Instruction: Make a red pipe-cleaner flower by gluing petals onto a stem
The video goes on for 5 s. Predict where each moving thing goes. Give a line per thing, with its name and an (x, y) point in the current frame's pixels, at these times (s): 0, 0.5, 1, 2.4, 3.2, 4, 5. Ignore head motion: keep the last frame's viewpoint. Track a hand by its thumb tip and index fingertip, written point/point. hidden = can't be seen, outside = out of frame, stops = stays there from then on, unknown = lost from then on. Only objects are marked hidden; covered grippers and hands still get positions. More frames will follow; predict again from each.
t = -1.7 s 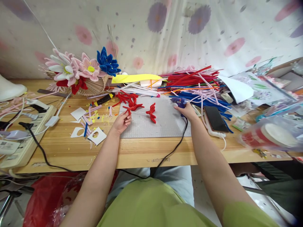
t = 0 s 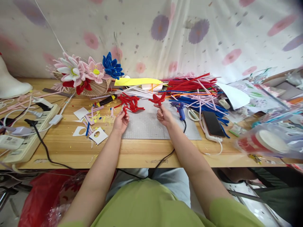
red pipe-cleaner flower on a wire stem: (158, 100) (158, 95) (150, 110) (149, 120) (148, 121) (147, 122) (142, 117)
red pipe-cleaner petal: (125, 111) (131, 117) (135, 120) hidden hidden hidden hidden
left hand: (126, 111)/(126, 111) (132, 115)/(132, 115) (137, 120)/(138, 118) (145, 122)/(145, 120) (146, 121)/(145, 120) (146, 121)/(145, 120) (140, 116)/(142, 115)
right hand: (160, 102)/(155, 108) (157, 103)/(157, 101) (152, 114)/(150, 112) (152, 124)/(147, 120) (150, 123)/(146, 120) (149, 123)/(146, 121) (144, 121)/(137, 116)

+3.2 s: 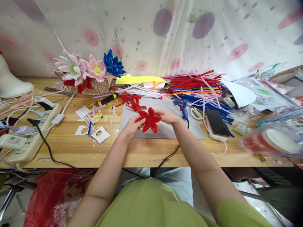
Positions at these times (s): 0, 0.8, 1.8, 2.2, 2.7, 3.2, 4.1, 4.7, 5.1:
red pipe-cleaner flower on a wire stem: (151, 120) (150, 121) (144, 115) (145, 116) (145, 117) (144, 116) (146, 110) (136, 100) (137, 100)
left hand: (148, 119)/(147, 119) (148, 119)/(147, 118) (142, 115)/(144, 113) (143, 115)/(143, 114) (144, 114)/(142, 117) (144, 114)/(142, 115) (134, 108)/(132, 113) (142, 104)/(142, 104) (141, 103)/(142, 104)
right hand: (152, 121)/(148, 119) (151, 121)/(148, 120) (147, 119)/(139, 115) (147, 119)/(140, 116) (146, 120)/(140, 118) (146, 119)/(140, 117) (148, 115)/(145, 113) (138, 105)/(140, 106) (141, 105)/(140, 109)

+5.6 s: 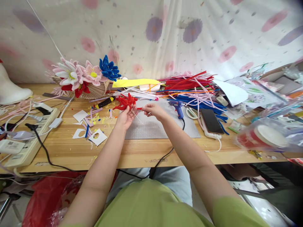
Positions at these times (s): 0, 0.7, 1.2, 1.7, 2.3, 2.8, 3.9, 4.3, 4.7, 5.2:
red pipe-cleaner flower on a wire stem: (128, 102) (130, 100) (140, 120) (139, 117) (143, 118) (138, 117) (139, 118) (136, 117) (135, 115) (133, 115)
red pipe-cleaner petal: (139, 108) (147, 111) hidden hidden hidden hidden hidden hidden hidden hidden
left hand: (130, 105)/(132, 104) (131, 103)/(131, 104) (136, 120)/(137, 122) (138, 115)/(137, 121) (141, 116)/(138, 120) (135, 116)/(133, 121) (135, 117)/(133, 121) (133, 115)/(132, 119) (130, 114)/(130, 119) unknown
right hand: (140, 108)/(143, 110) (147, 106)/(147, 111) (152, 109)/(151, 113) (146, 115)/(144, 115) (146, 118)/(149, 121) (142, 119)/(142, 121) (141, 124)/(138, 119) (140, 117)/(142, 118) (138, 117)/(142, 117) (138, 113)/(139, 115)

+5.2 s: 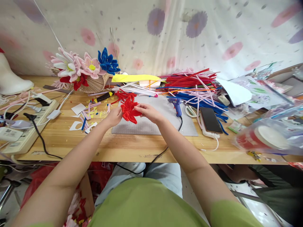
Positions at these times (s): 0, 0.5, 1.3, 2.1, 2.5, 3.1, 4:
red pipe-cleaner flower on a wire stem: (129, 110) (130, 111) (131, 114) (130, 116) (129, 112) (131, 114) (135, 110)
right hand: (134, 108)/(135, 110) (134, 109)/(137, 111) (132, 112)/(133, 111) (131, 110)/(132, 108) (133, 110)/(132, 109) (130, 116)/(132, 110) (133, 113)/(133, 112)

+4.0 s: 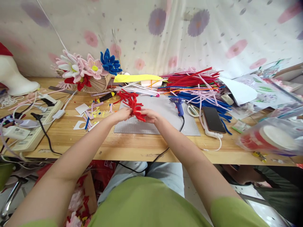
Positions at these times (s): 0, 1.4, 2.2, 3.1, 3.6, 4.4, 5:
red pipe-cleaner flower on a wire stem: (136, 110) (135, 99) (134, 104) (135, 105) (136, 106) (136, 105) (130, 108)
left hand: (134, 111)/(133, 116) (135, 105)/(135, 107) (131, 108)/(128, 108) (131, 108)/(128, 109) (134, 111)/(131, 112) (134, 110)/(131, 111) (128, 112)/(129, 115)
right hand: (135, 112)/(135, 111) (144, 108)/(139, 98) (140, 115)/(135, 107) (139, 116)/(136, 108) (142, 115)/(137, 107) (146, 114)/(139, 108) (146, 108)/(144, 107)

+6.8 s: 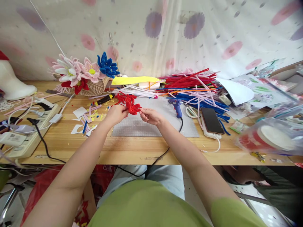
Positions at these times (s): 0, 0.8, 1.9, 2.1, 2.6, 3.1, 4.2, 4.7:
left hand: (128, 111)/(128, 115) (125, 108)/(124, 109) (138, 108)/(140, 113) (137, 111)/(139, 116) (133, 112)/(132, 115) stops
right hand: (138, 109)/(140, 113) (135, 109)/(135, 114) (151, 98)/(152, 109) (145, 105)/(145, 114) (139, 107)/(140, 110) (140, 104)/(141, 109) (135, 103)/(140, 105) (133, 109)/(135, 103)

